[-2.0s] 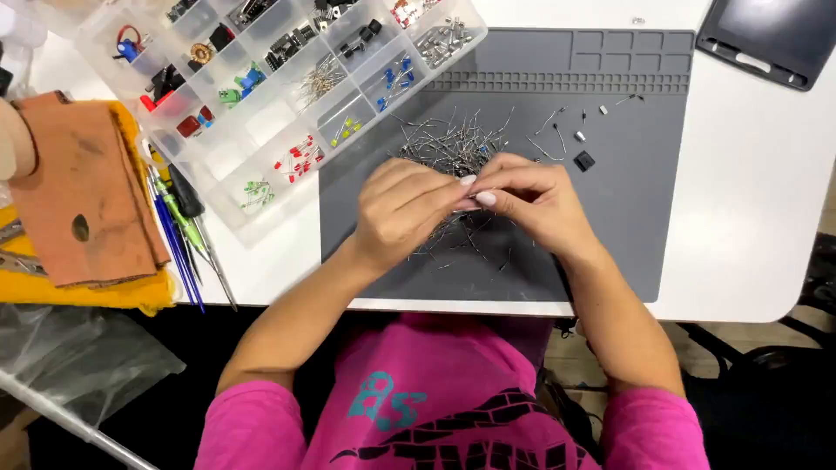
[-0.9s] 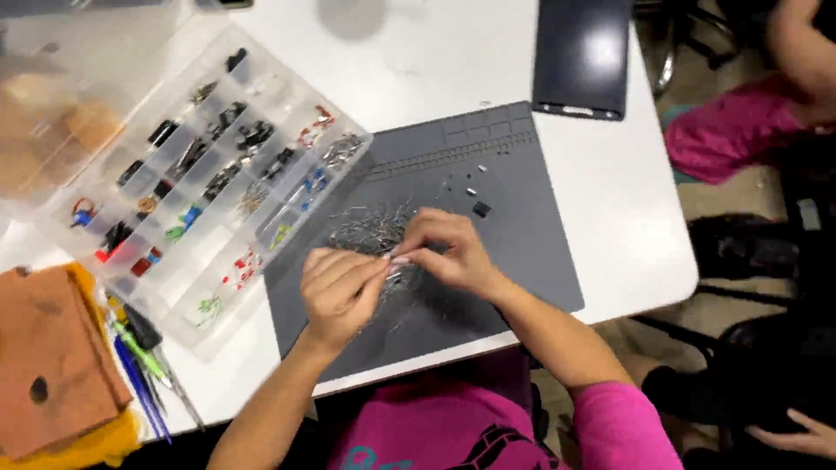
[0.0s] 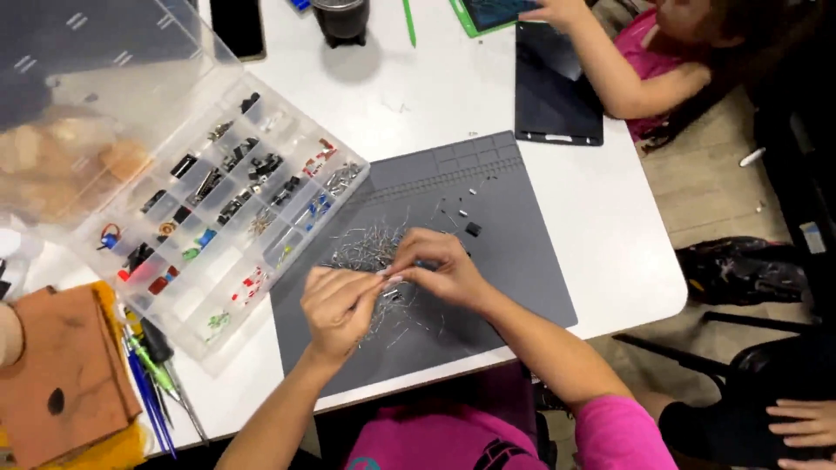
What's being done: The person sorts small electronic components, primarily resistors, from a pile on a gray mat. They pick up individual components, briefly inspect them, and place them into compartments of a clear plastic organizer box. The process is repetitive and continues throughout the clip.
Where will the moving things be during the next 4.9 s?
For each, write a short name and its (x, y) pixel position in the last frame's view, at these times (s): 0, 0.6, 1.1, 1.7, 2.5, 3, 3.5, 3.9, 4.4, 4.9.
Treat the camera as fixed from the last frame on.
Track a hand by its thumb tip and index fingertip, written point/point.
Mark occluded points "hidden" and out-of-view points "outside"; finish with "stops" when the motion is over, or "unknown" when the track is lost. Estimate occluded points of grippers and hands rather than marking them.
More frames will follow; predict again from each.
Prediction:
small resistor with wire leads: (387, 277) (391, 272) (390, 282) (391, 279) (384, 272) (329, 253) (200, 238) (244, 225) hidden hidden
left hand: (382, 275)/(388, 279) (386, 272)/(392, 274) (382, 279)/(389, 283) (379, 278)/(384, 277) (376, 273)/(382, 275) (324, 250)/(327, 252) (198, 242)/(199, 234) (238, 241)/(244, 228) (257, 235)/(253, 226) (384, 276)/(373, 263)
right hand: (387, 275)/(387, 273) (392, 272)/(393, 270) (394, 286)/(395, 284) (396, 280)/(400, 279) (386, 276)/(387, 268) (420, 230)/(416, 241) (421, 223)/(413, 240) (409, 229)/(404, 248) (402, 228)/(402, 244) (397, 273)/(401, 264)

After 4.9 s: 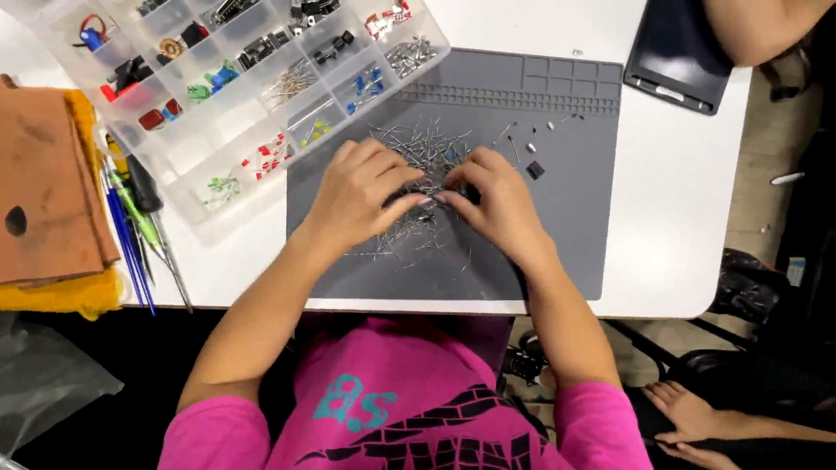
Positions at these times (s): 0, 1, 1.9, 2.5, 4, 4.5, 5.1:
small resistor with wire leads: hidden (446, 182) (435, 196) (431, 194) (429, 208) (428, 207) (431, 201)
left hand: (427, 194)/(419, 175) (436, 194)/(433, 183) (430, 190)/(432, 196) (431, 191)/(431, 197) (429, 204)/(431, 205) (426, 203)/(427, 208) (428, 199)/(431, 200)
right hand: (440, 195)/(448, 186) (451, 176)/(454, 176) (437, 199)/(437, 199) (432, 201)/(432, 189) (428, 209)/(424, 210) stops

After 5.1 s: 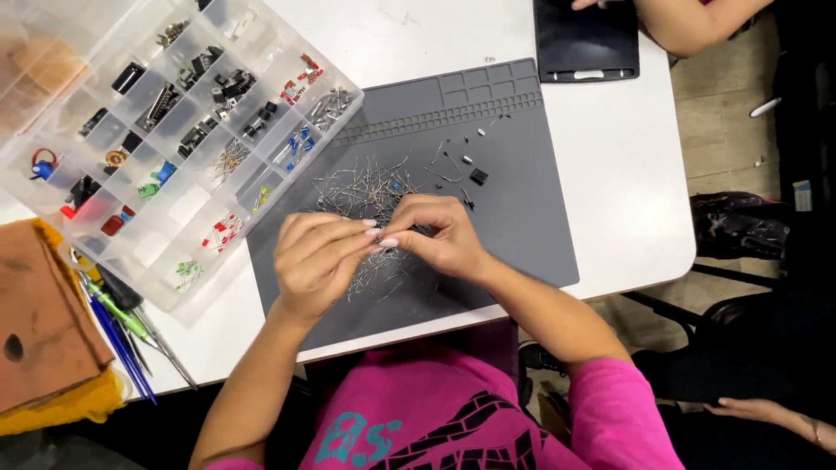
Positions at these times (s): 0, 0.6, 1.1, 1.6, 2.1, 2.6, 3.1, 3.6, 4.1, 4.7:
small resistor with wire leads: (379, 235) (380, 238) (364, 229) (379, 241) (303, 204) (214, 171) hidden hidden hidden hidden
left hand: (374, 235)/(376, 235) (374, 241)/(376, 243) (345, 232)/(347, 233) (378, 244)/(371, 247) (302, 202)/(297, 205) (205, 178)/(208, 171) (273, 189)/(264, 177) (358, 208)/(353, 211) (370, 220)/(368, 221) (385, 231)/(382, 218)
right hand: (380, 240)/(380, 240) (381, 237)/(383, 241) (397, 219)/(401, 226) (383, 237)/(388, 242) (420, 187)/(424, 209) (431, 167)/(431, 181) (418, 177)/(420, 189) (391, 209)/(393, 206) (383, 232)/(378, 223) (383, 229)/(383, 224)

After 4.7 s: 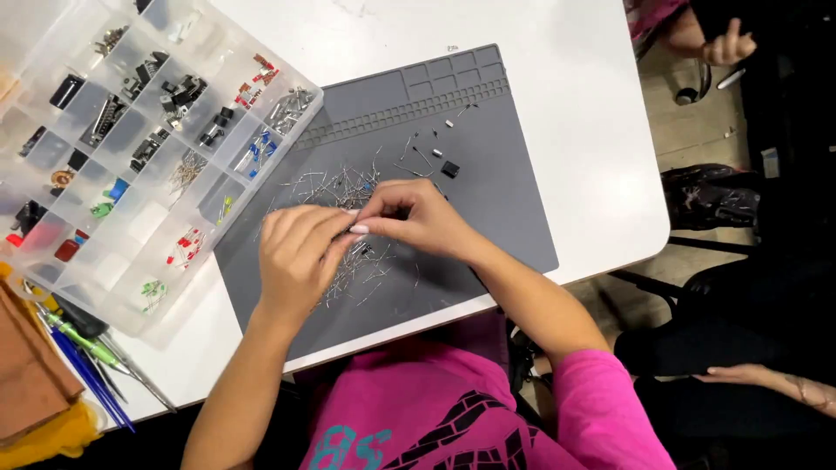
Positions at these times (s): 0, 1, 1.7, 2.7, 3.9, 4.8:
left hand: (358, 229)/(353, 216) (353, 231)/(356, 232) (350, 226)/(356, 225) (334, 218)/(337, 220) (347, 229)/(341, 225) (330, 231)/(332, 240)
right hand: (355, 227)/(355, 222) (360, 234)/(357, 232) (357, 228)/(354, 224) (353, 246)/(346, 209) (357, 232)/(351, 229) (359, 229)/(358, 227)

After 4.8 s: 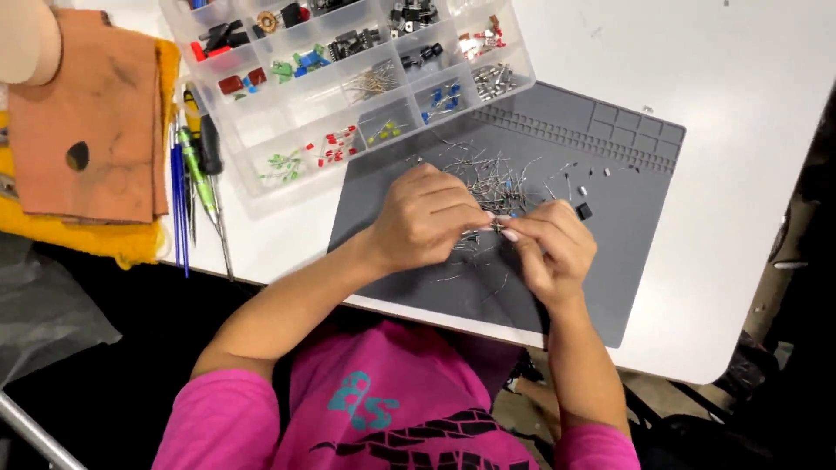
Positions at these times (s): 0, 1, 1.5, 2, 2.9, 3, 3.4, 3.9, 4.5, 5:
small resistor with wire leads: (498, 223) (503, 220) (494, 224) (499, 224) (501, 222) (504, 217) (431, 125) hidden hidden hidden
left hand: (492, 214)/(486, 222) (494, 216)/(501, 220) (487, 218)/(492, 223) (499, 223)/(500, 228) (493, 219)/(496, 218) (493, 214)/(498, 209) (425, 124)/(427, 125) (447, 133)/(438, 123) (480, 210)/(475, 207) (478, 211)/(477, 205)
right hand: (508, 225)/(503, 222) (578, 184)/(600, 143) (489, 229)/(495, 211) (498, 229)/(498, 222) (506, 223)/(508, 221) (510, 219)/(512, 217) (540, 197)/(528, 185) (571, 184)/(553, 189) (495, 224)/(501, 206) (522, 206)/(516, 206)

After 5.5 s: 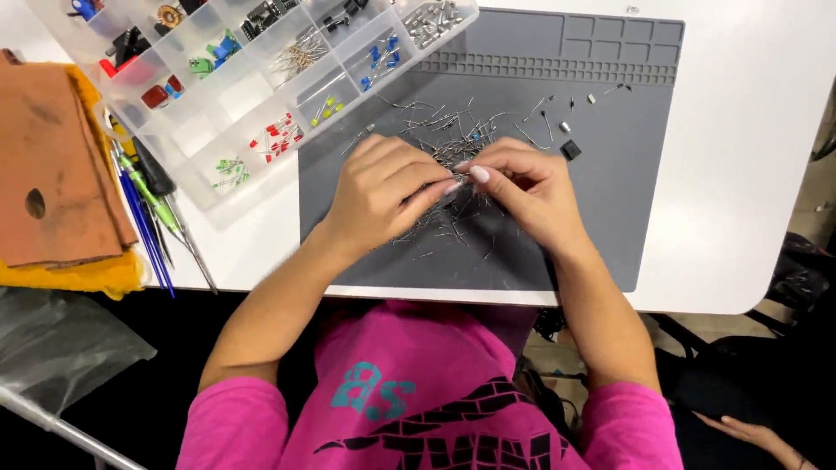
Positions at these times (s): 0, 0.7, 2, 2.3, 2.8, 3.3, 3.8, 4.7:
small resistor with wire leads: (464, 175) (465, 174) (464, 197) (465, 194) (452, 207) (296, 64) hidden hidden
left hand: (453, 178)/(451, 178) (457, 184)/(458, 174) (459, 193)/(458, 202) (458, 192)/(459, 201) (450, 206)/(450, 210) (287, 66)/(285, 71) (304, 63)/(303, 64) (470, 171)/(472, 170)
right hand: (470, 171)/(461, 172) (473, 175)/(470, 169) (466, 187)/(472, 190) (472, 186)/(475, 183) (458, 214)/(458, 208) (526, 151)/(526, 147) (563, 132)/(542, 145) (483, 179)/(480, 171)

